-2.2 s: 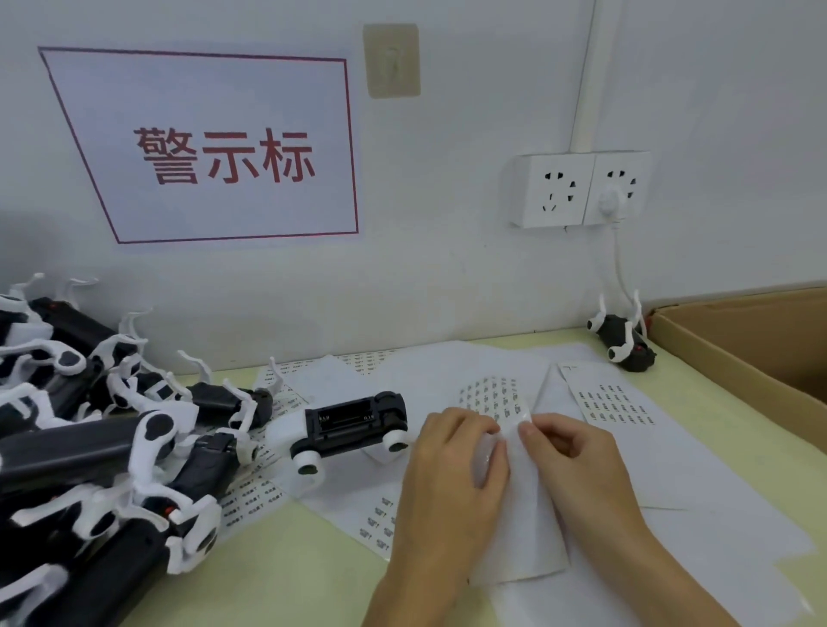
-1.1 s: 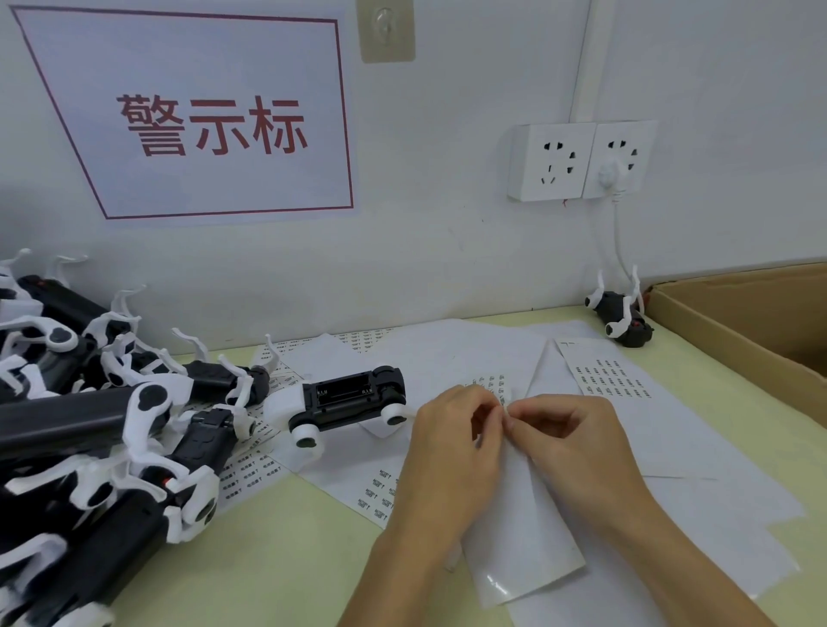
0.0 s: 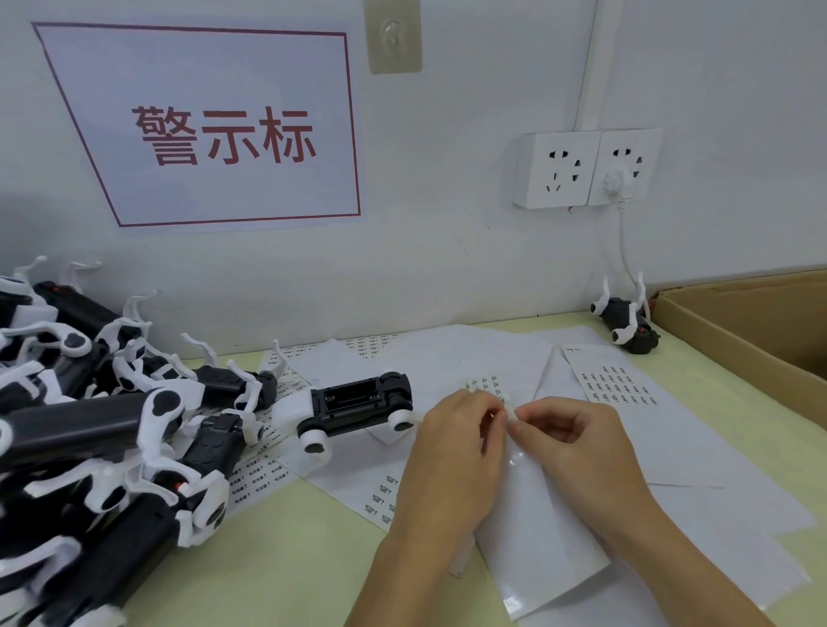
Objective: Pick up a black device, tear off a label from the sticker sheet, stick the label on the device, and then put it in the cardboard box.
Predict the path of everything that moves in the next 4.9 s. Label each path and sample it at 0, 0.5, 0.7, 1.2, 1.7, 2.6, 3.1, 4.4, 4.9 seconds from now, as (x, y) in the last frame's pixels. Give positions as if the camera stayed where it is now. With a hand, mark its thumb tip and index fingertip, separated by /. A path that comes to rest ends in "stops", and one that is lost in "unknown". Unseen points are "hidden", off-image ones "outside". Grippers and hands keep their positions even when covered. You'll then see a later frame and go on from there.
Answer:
black toy robot dog with white legs: (353, 406) (353, 406) (353, 406) (353, 406) (353, 406) (367, 394) (396, 399) (429, 412) (433, 418)
glossy white sticker sheet: (529, 491) (534, 489) (532, 483) (505, 496) stops
small white printed label: (504, 408) (504, 407) (504, 407) (504, 406) (522, 408) (516, 408) (516, 407) (445, 370) (452, 383)
left hand: (501, 408)/(510, 417) (471, 400)/(486, 409) (475, 393)/(489, 398) (494, 402)/(491, 408) (501, 406)/(495, 411) (369, 396)/(375, 356) (421, 378)/(406, 337) (435, 396)/(436, 342) (437, 403)/(443, 355)
right hand: (506, 424)/(504, 428) (523, 423)/(522, 415) (537, 416)/(541, 400) (521, 393)/(508, 435) (524, 413)/(518, 422) (523, 404)/(515, 412) (523, 403)/(515, 413) (450, 359)/(453, 373) (452, 373)/(452, 381)

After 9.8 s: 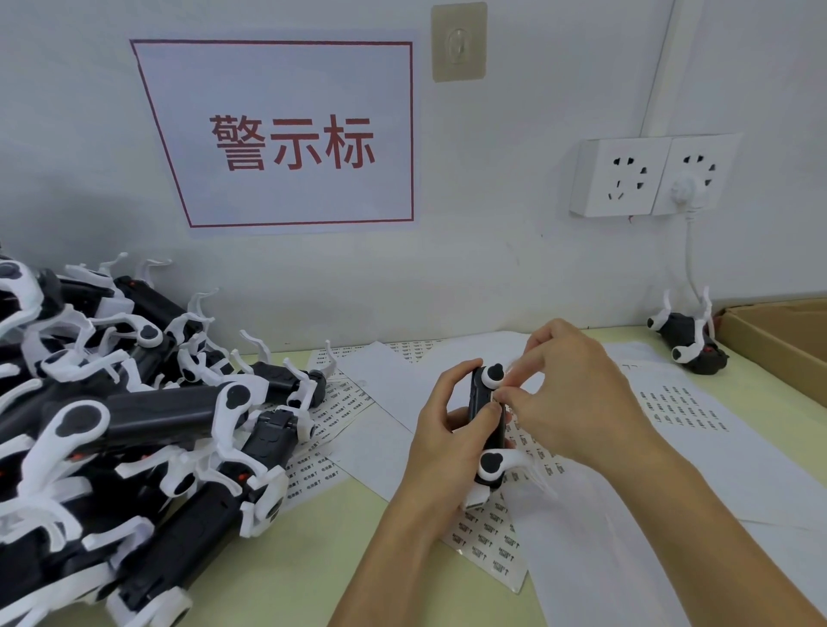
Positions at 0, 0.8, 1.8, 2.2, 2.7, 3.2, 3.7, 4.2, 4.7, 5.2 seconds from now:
left hand: (502, 405)/(494, 361) (504, 403)/(493, 363) (490, 412)/(495, 362) (504, 397)/(493, 361) (488, 396)/(485, 363) (490, 404)/(489, 362) (494, 409)/(492, 365) (486, 414)/(491, 362) stops
right hand: (493, 387)/(497, 390) (491, 387)/(499, 400) (485, 395)/(499, 397) (489, 392)/(502, 401) (489, 387)/(496, 403) (494, 394)/(501, 406) (487, 392)/(496, 402) (486, 407)/(497, 401) (488, 400)/(495, 399) (488, 394)/(495, 397)

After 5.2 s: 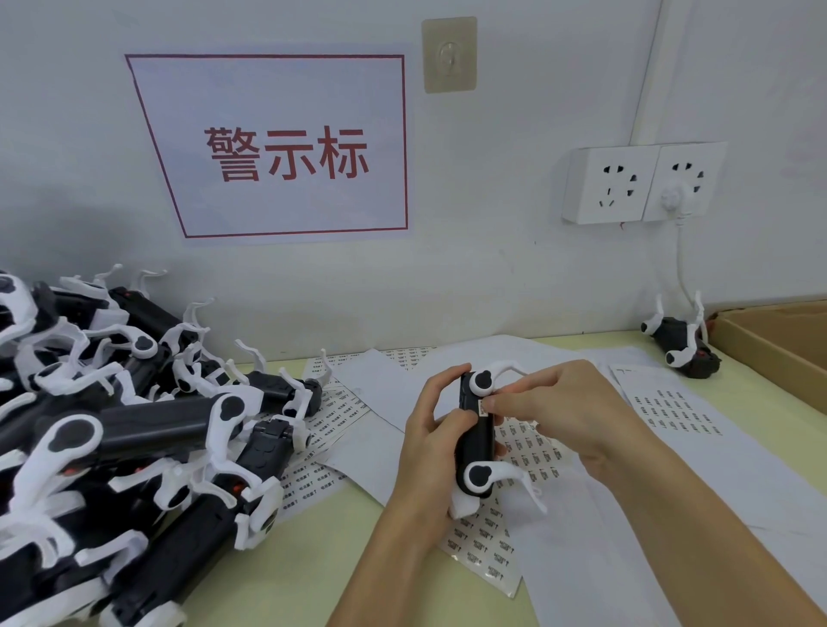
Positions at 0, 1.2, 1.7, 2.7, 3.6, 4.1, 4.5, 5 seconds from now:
black toy robot dog with white legs: (476, 436) (475, 435) (474, 435) (483, 430) (464, 349) (469, 373) (499, 385) (705, 375)
small white printed label: (483, 408) (482, 408) (482, 407) (492, 401) (483, 348) (486, 383) (520, 401) (729, 392)
left hand: (478, 419)/(483, 368) (480, 420)/(483, 368) (479, 416)/(483, 369) (492, 417)/(484, 391) (432, 368)/(437, 367) (433, 375)/(442, 369) (463, 370)/(450, 366) (563, 422)/(552, 406)
right hand: (483, 402)/(490, 405) (481, 413)/(489, 405) (481, 401)/(488, 407) (483, 358)/(475, 342) (507, 333)/(508, 312) (520, 385)/(493, 368) (511, 375)/(497, 404) (728, 374)/(700, 411)

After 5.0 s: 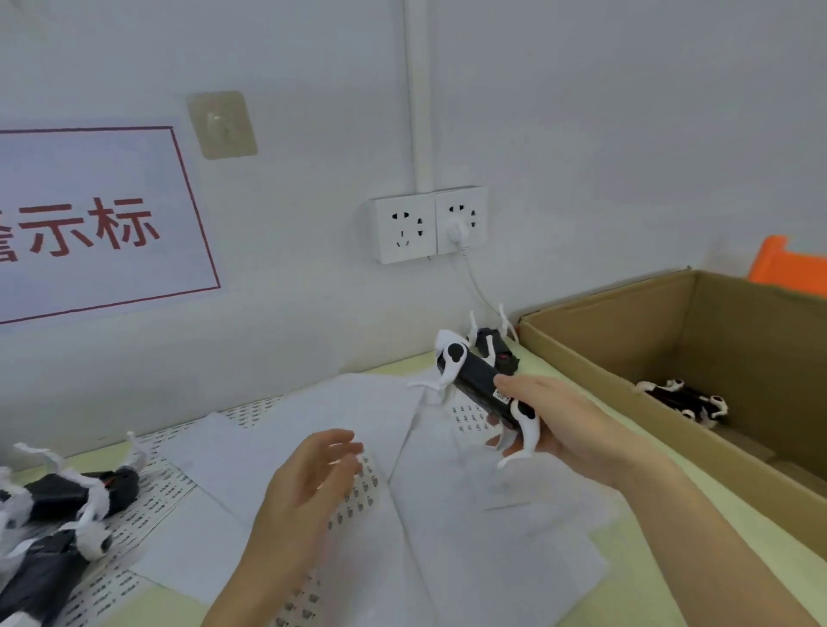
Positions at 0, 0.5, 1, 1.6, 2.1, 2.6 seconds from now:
black toy robot dog with white legs: (483, 384) (742, 341) (710, 426) (688, 471) hidden hidden
small white printed label: (500, 396) (748, 355) hidden hidden hidden hidden
left hand: (366, 454)/(362, 440) (591, 407)/(576, 381) (594, 396)/(578, 392) (592, 398)/(578, 399) (588, 399)/(574, 401) (567, 392)/(554, 395)
right hand: (495, 382)/(487, 414) (748, 343)/(732, 355) (714, 432)/(723, 435) (704, 491)/(709, 480) (685, 466)/(693, 459) (632, 326)/(618, 323)

